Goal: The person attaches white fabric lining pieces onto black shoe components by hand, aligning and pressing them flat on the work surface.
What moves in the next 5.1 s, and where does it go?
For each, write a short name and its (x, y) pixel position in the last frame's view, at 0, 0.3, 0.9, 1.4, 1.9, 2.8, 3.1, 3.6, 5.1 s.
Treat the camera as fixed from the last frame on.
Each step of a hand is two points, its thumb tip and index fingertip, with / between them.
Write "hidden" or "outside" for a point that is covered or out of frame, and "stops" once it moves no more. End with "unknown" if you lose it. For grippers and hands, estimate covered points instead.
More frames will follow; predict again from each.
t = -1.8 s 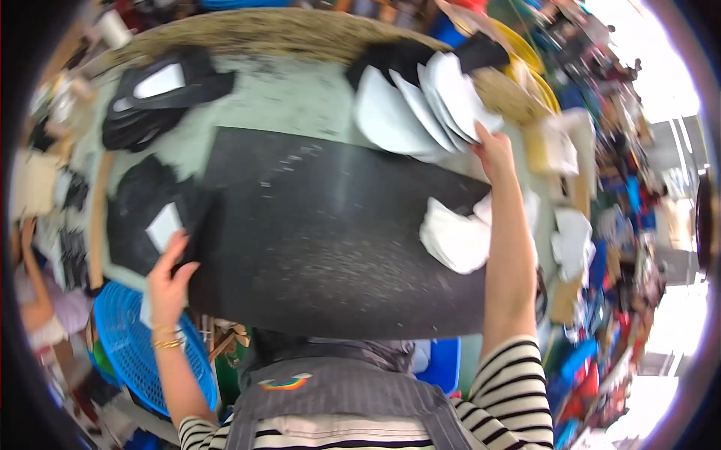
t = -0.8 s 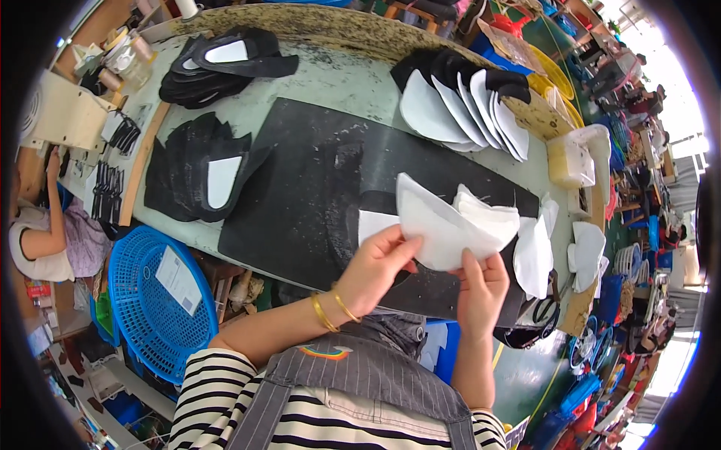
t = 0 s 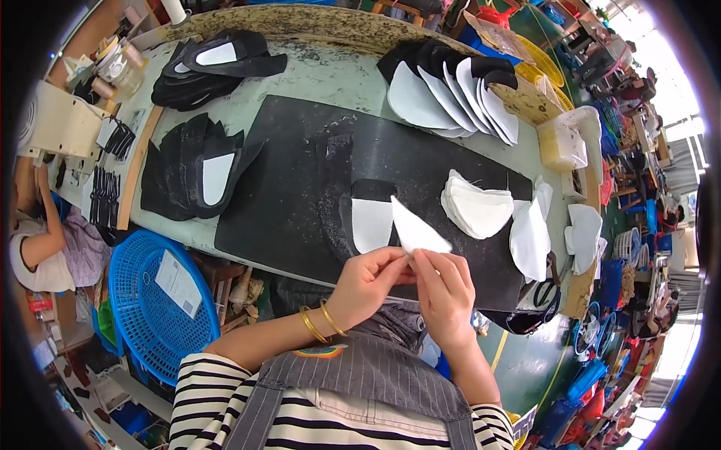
white half-moon fabric piece: (417, 231) (414, 234) (366, 265) (396, 233) (370, 249) (338, 252) stops
white tabbed lining piece: (530, 242) (530, 242) (530, 242) (530, 242) (530, 242) (529, 237) (436, 201) (370, 229) (434, 308)
left hand: (403, 262)/(416, 259) (410, 267)/(417, 261) (349, 251)/(355, 252) (366, 258)/(355, 248) (344, 248)/(340, 235) (418, 287)/(423, 255) (459, 248)/(460, 233) (423, 253)/(425, 239) (398, 314)/(395, 279)
right hand: (420, 277)/(422, 254) (423, 270)/(427, 256) (502, 317)/(496, 312) (425, 244)/(425, 228) (387, 256)/(397, 245) (540, 265)/(543, 255) (458, 259)/(472, 226) (435, 252)/(435, 235) (482, 293)/(472, 268)

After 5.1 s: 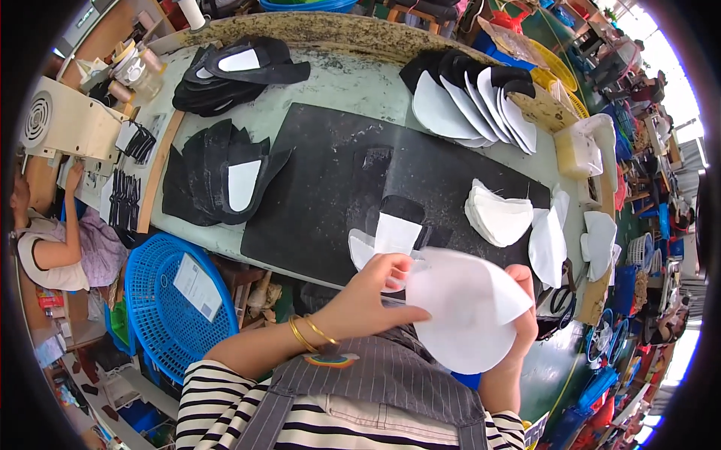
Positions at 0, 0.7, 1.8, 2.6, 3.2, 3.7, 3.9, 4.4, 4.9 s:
white tabbed lining piece: (467, 309) (397, 246) (397, 247) (395, 243) (346, 224) stops
black shoe upper with white patch: (242, 184) (242, 184) (242, 184) (242, 184) (352, 168) (401, 243) (398, 233) stops
white half-moon fabric piece: hidden hidden hidden hidden (495, 206) (500, 209) (522, 209) (507, 203) (468, 199)
left hand: (427, 317)/(424, 283) (363, 219)/(356, 215) (401, 240)/(416, 223) (398, 272)/(415, 249) (350, 234)/(362, 212) (401, 263)/(398, 238) (436, 268)/(438, 242) (490, 224)/(491, 216) (456, 203)/(462, 208)
right hand: (507, 295)/(497, 272) (425, 256)/(429, 247) (419, 255)/(427, 251) (441, 250)/(455, 254) (473, 226)/(487, 221) (495, 225)/(496, 218) (506, 234)/(507, 227) (498, 222)/(493, 218) (472, 221)/(474, 211)

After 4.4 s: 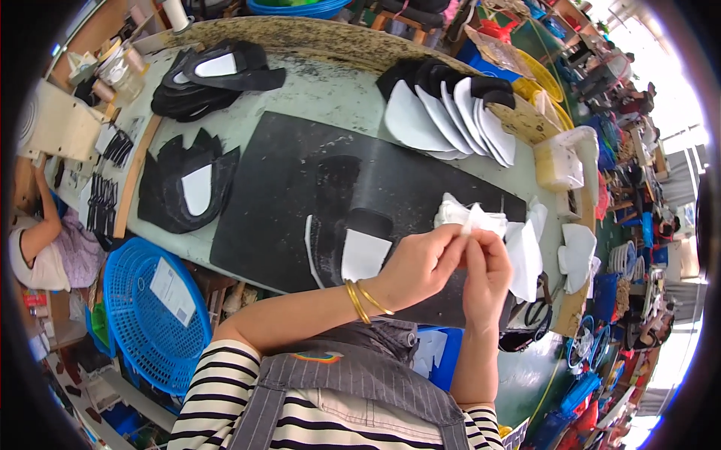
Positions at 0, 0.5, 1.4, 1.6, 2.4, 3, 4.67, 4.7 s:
white half-moon fabric piece: (478, 222) (437, 217) (329, 163) (339, 181) (364, 278) (355, 275) (332, 278) (332, 278)
white half-moon fabric piece: hidden hidden (427, 213) (474, 221) stops
white tabbed lining piece: (524, 260) (524, 260) (524, 260) (524, 260) (524, 260) (524, 260) (413, 224) (416, 237)
left hand: (458, 243)/(461, 235) (425, 220)/(431, 225) (290, 181)/(307, 186) (310, 203)/(318, 201) (339, 275)/(335, 263) (352, 322)/(371, 285) (422, 274)/(429, 278) (428, 280)/(434, 282)
right hand: (468, 241)/(463, 237) (441, 238)/(444, 228) (442, 209)/(463, 181) (454, 240)/(479, 208) (391, 284)/(402, 256) (404, 282)/(423, 262) (456, 290)/(457, 285) (451, 295)/(451, 291)

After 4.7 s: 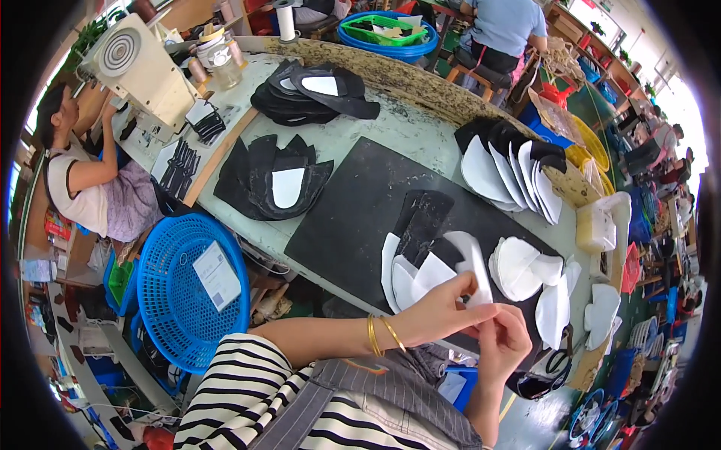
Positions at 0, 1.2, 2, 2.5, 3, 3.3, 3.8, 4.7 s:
white half-moon fabric piece: (515, 268) (515, 268) (515, 268) (515, 268) (515, 268) (515, 268) (522, 262) (512, 250)
white tabbed lining piece: (471, 268) (463, 301) (441, 268) (450, 267) (452, 268) (452, 267) (433, 249) (433, 249)
black shoe upper with white patch: (286, 187) (286, 187) (286, 187) (286, 187) (286, 187) (286, 187) (294, 186) (438, 272)
left hand: (484, 294)/(486, 299) (422, 288)/(422, 279) (414, 250)/(414, 236) (410, 252)/(425, 232) (430, 299)/(454, 271) (433, 306)/(455, 291) (299, 213)/(294, 197) (433, 322)/(439, 299)
right hand: (498, 312)/(499, 308) (487, 319)/(494, 307) (451, 301)/(461, 297) (447, 297)/(455, 304) (463, 306)/(461, 314) (455, 304)/(462, 311) (510, 270)/(536, 266) (553, 285)/(557, 265)

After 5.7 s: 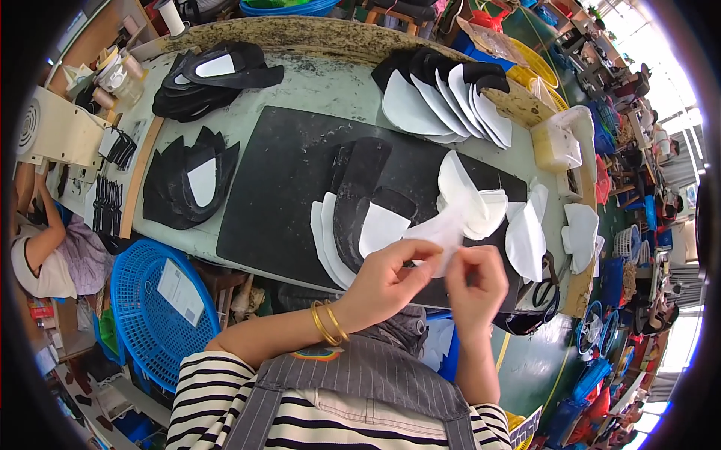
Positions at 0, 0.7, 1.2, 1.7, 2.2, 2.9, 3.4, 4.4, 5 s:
white half-moon fabric piece: (442, 231) (408, 229) (403, 261) (411, 269) (372, 263) (405, 282) (409, 228) (372, 261) (358, 263)
white tabbed lining piece: (525, 242) (525, 242) (525, 242) (525, 242) (525, 242) (525, 242) (525, 242) (527, 237) (456, 212)
clear backing film: hidden hidden hidden (423, 257) (462, 393) hidden hidden hidden hidden
left hand: (431, 262)/(436, 262) (400, 264)/(403, 254) (408, 256)/(403, 257) (398, 273)/(388, 274) (347, 246)/(349, 249) (394, 288)/(394, 274) (388, 226)/(390, 208) (370, 319)/(379, 269) (460, 259)/(465, 261)
right hand: (444, 260)/(451, 257) (415, 265)/(418, 250) (459, 257)/(457, 252) (439, 260)/(441, 256) (471, 371)/(460, 361) (418, 295)/(421, 294) (429, 256)/(433, 242) (513, 258)/(523, 248) (463, 275)/(481, 250)

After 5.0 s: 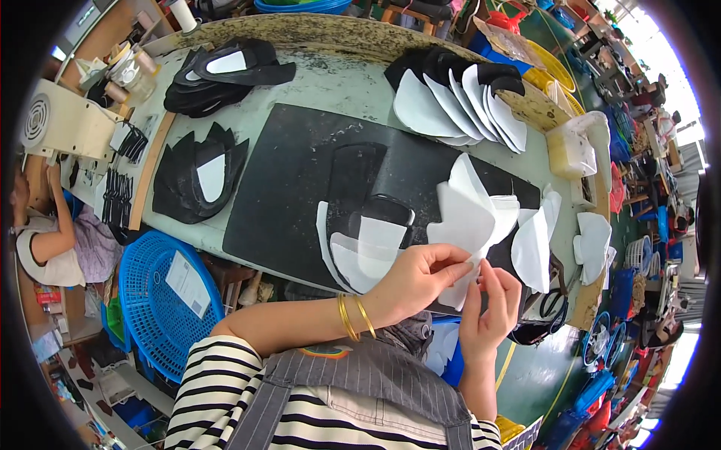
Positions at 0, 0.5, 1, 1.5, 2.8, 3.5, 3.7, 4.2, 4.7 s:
white tabbed lining piece: (462, 219) (396, 246) (422, 249) (422, 298) (374, 234) (375, 230) (381, 226) (388, 225) (395, 238)
left hand: (466, 268)/(470, 269) (445, 281)/(451, 276) (449, 281)/(454, 276) (462, 320)/(442, 319) (337, 225)/(331, 228) (335, 228)/(326, 232) (333, 229)/(322, 217) (394, 273)/(398, 223) (400, 278)/(420, 239)
right hand: (468, 284)/(487, 260) (460, 285)/(462, 269) (469, 280)/(473, 268) (474, 304)/(469, 308) (419, 258)/(428, 251) (411, 258)/(419, 252) (409, 257)/(419, 253) (429, 263)/(430, 267) (429, 254)/(436, 256)

